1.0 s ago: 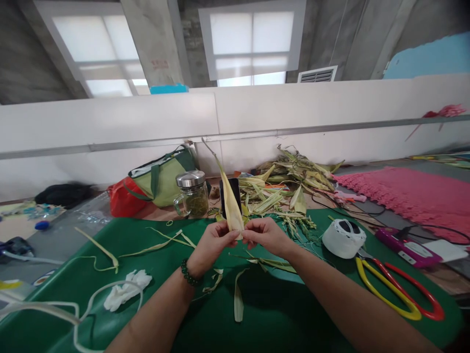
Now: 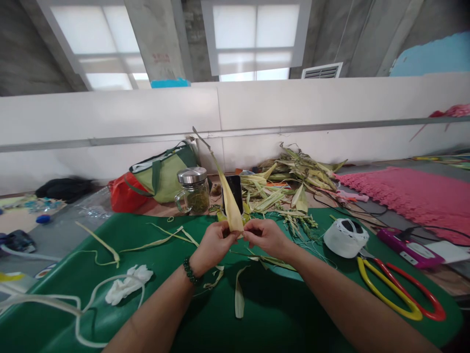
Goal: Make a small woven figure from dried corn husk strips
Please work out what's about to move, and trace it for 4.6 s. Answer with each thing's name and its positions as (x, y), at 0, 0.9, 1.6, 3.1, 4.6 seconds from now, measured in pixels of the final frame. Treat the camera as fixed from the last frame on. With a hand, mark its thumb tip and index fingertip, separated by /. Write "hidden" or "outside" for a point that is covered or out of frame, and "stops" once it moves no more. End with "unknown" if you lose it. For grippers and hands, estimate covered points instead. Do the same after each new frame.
broad pale corn husk: (232, 209) (203, 201) (223, 205) (228, 209) (231, 210)
small knotted husk figure: hidden (259, 221) (240, 220) (241, 243) (248, 246)
left hand: (244, 231)/(244, 234) (231, 213)/(224, 222) (246, 224)/(241, 228) (249, 225)/(244, 230) (251, 228)/(245, 233)
right hand: (241, 235)/(244, 239) (263, 221)/(263, 225) (246, 227)/(250, 234) (243, 229)/(248, 231) (242, 229)/(248, 232)

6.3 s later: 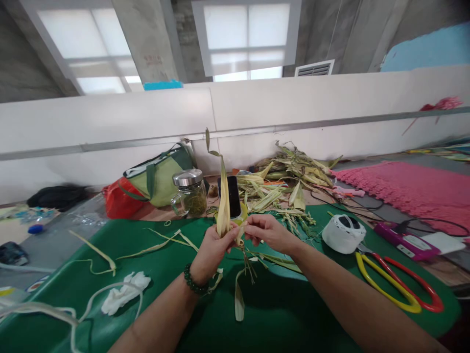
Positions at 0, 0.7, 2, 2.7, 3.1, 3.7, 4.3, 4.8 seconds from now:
left hand: (245, 226)/(239, 232) (234, 218)/(245, 215) (244, 234)/(245, 232) (245, 236)/(243, 236) (244, 235)/(243, 237) (244, 237)/(243, 240) (235, 236)/(238, 243) (245, 240)/(244, 240)
right hand: (242, 229)/(248, 235) (234, 239)/(244, 242) (241, 235)/(243, 237) (242, 236)/(242, 239) (242, 235)/(242, 239) (243, 237)/(244, 241) (243, 234)/(243, 240) (244, 238)/(244, 242)

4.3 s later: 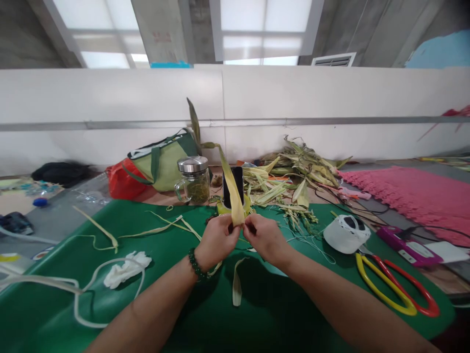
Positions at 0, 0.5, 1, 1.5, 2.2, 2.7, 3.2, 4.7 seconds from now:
left hand: (237, 226)/(239, 232) (247, 231)/(246, 231) (241, 231)/(245, 230) (240, 227)/(235, 238) (241, 225)/(244, 226) (239, 226)/(237, 235) (246, 228)/(246, 225) (237, 222)/(231, 229)
right hand: (245, 225)/(244, 230) (246, 229)/(246, 233) (244, 228)/(246, 235) (243, 226)/(244, 233) (242, 225)/(243, 231) (245, 226)/(247, 232) (246, 224)/(250, 232) (248, 214)/(250, 221)

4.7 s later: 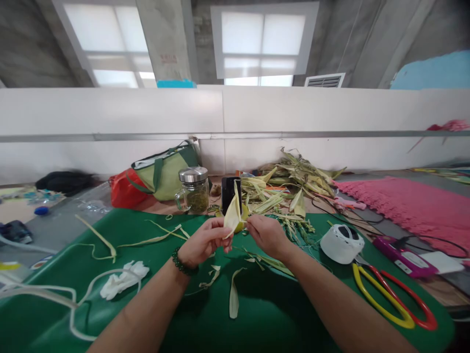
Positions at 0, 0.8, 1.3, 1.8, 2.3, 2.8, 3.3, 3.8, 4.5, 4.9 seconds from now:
broad pale corn husk: (232, 214) (224, 223) (207, 228) (168, 207) (135, 189) (230, 207) (229, 209) (215, 205) (212, 202) (223, 216)
long thin husk strip: (242, 218) (244, 217) (246, 209) (257, 208) (275, 180) (241, 224) (242, 231) (235, 235) (235, 217) (264, 218)
left hand: (235, 230)/(229, 237) (218, 241)/(215, 254) (189, 251)/(186, 265) unknown
right hand: (246, 223)/(248, 230) (251, 216)/(251, 221) (258, 209)/(258, 214) (272, 199)/(270, 205) (266, 206)/(272, 221) (246, 241)/(253, 254) (244, 249)/(249, 262) (242, 260)/(246, 272) (238, 234)/(243, 244) (236, 237)/(241, 242)

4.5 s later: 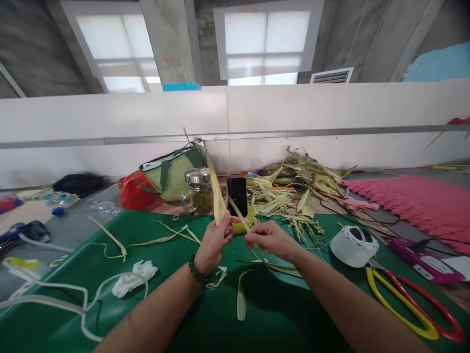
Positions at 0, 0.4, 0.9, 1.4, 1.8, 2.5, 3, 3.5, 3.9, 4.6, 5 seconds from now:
broad pale corn husk: (218, 203) (229, 217) (242, 212) (244, 214) (261, 233) (246, 221) (234, 213) (243, 211) (244, 212) (243, 215) (235, 214)
long thin husk strip: (241, 218) (271, 219) (279, 228) (288, 240) (282, 221) (285, 194) (269, 204) (273, 215) (276, 226) (283, 231) (288, 221)
narrow pale husk strip: hidden hidden hidden hidden hidden hidden hidden (252, 219) (253, 208) (257, 202) (260, 199)
left hand: (236, 213)/(239, 222) (247, 222)/(257, 218) (253, 236)/(250, 235) (245, 236)/(238, 247) (251, 241)/(246, 245) unknown
right hand: (244, 235)/(250, 245) (242, 239)/(248, 243) (248, 235)/(249, 240) (248, 238)/(252, 242) (255, 222)/(257, 227) (274, 205)/(277, 207) (256, 234)/(257, 229) (244, 238)/(249, 242) (246, 236)/(249, 241) (247, 238)/(251, 244) (258, 222)/(261, 226)

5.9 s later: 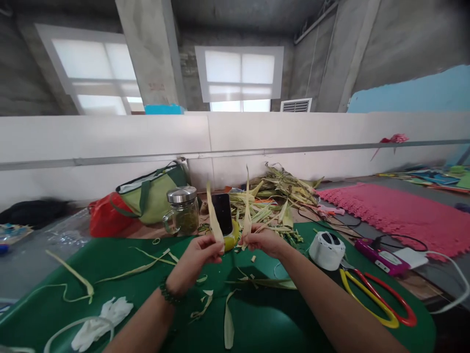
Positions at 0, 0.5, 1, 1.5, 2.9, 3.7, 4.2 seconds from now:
broad pale corn husk: (215, 223) (223, 230) (229, 229) (224, 238) (180, 223) (230, 239) (208, 225)
long thin husk strip: (263, 235) (257, 235) (259, 238) (252, 241) (258, 227) (216, 236) (192, 225)
narrow pale husk strip: (248, 213) (243, 219) (245, 224) (234, 231) (228, 225) (233, 269) (222, 258)
left hand: (229, 243)/(224, 245) (238, 250)/(233, 255) (238, 251)/(233, 256) (238, 247)/(239, 250) (193, 220)/(196, 224) (242, 254)/(238, 266) (225, 236)/(218, 248)
right hand: (244, 241)/(243, 239) (240, 253)/(235, 250) (231, 250)/(236, 255) (224, 275)/(230, 279) (233, 247)/(234, 261) (220, 283)/(224, 302) (226, 252)/(228, 257)

